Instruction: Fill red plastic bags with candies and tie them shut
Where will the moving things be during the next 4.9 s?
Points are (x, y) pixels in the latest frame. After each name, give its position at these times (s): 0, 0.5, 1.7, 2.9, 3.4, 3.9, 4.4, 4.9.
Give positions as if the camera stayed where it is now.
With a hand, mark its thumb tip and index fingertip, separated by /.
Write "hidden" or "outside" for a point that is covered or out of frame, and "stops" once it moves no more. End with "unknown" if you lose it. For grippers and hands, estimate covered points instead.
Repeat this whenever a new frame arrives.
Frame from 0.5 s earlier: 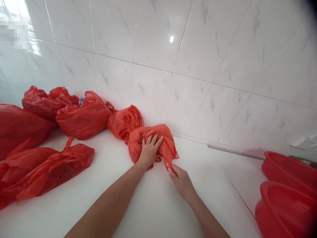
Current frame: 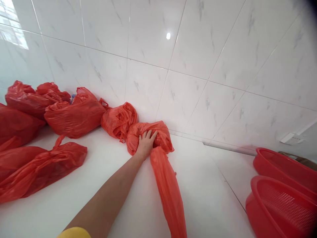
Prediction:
red plastic bag for candies: hidden hidden (133, 180) (155, 200) (155, 204) (152, 206) (153, 193) (148, 192)
left hand: (157, 147)/(158, 132) (163, 161)/(169, 148) (125, 165)/(126, 165) (121, 195)/(128, 178) (149, 211)/(157, 219) unknown

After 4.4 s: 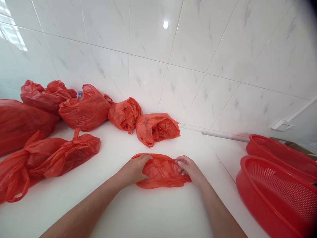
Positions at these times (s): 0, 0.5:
left hand: (146, 176)/(154, 160) (147, 183)/(153, 163)
right hand: (178, 161)/(177, 160) (160, 177)/(163, 159)

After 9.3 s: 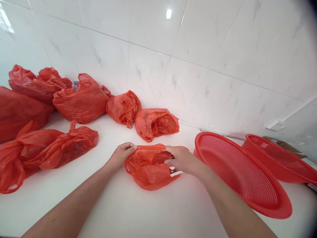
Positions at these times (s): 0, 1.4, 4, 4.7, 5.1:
red plastic bag for candies: (154, 169) (156, 165) (157, 164) stops
red candy packet with barcode: (161, 158) (149, 156) stops
red and white candy packet: (174, 170) (162, 165) stops
red polka-dot candy packet: hidden (211, 150) (156, 164) stops
left hand: (138, 147)/(136, 151) (139, 148)/(137, 150) (137, 149)/(136, 147) (136, 148)/(136, 144) (136, 148)/(136, 144)
right hand: (165, 160)/(164, 162) (212, 149)/(217, 151) (233, 158)/(232, 156) (191, 161)/(192, 149) (226, 182)/(223, 175)

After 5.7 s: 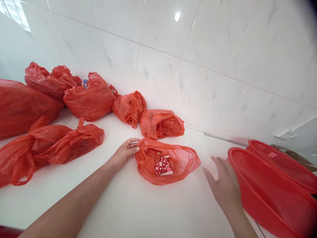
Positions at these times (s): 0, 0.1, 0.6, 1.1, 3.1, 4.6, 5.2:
red plastic bag for candies: (166, 162) (166, 161) (162, 163) (171, 145) (167, 150) (163, 148) (170, 149)
left hand: (141, 148)/(140, 141) (141, 147)/(140, 137) (148, 149)/(145, 136) (152, 128)/(151, 118) (161, 149)/(162, 141) (157, 156)/(155, 145) (153, 150)/(149, 131)
right hand: (208, 168)/(213, 157) (193, 161)/(202, 149) (185, 158)/(184, 157) (205, 150)/(203, 147) (172, 149)/(171, 145) (156, 126)/(156, 130) (198, 139)/(197, 138)

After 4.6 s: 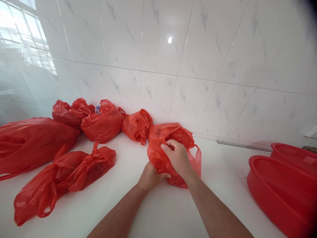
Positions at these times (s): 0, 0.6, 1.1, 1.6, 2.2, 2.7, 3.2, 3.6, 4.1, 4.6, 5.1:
red plastic bag for candies: (174, 165) (182, 165) (179, 170) (178, 187) (179, 192) (179, 190) (174, 179) (171, 174) (172, 177) (173, 179) (171, 171)
left hand: (169, 174)/(166, 162) (165, 168)/(159, 148) (165, 160)/(167, 162) (173, 168)/(174, 161) (175, 169)/(176, 166) (174, 167)/(177, 163) (166, 154)/(165, 157) (167, 156)/(165, 156) (169, 162)/(167, 161) (164, 163)/(160, 166) (149, 153)/(147, 159)
right hand: (164, 144)/(165, 147) (211, 151)/(210, 150) (204, 153)/(198, 151) (190, 157)/(186, 167) (183, 165)/(177, 163) (180, 156)/(179, 160) (177, 155)/(173, 158) (174, 159)/(171, 156) (176, 160)/(172, 156) (190, 159)/(190, 153) (194, 161)/(197, 157)

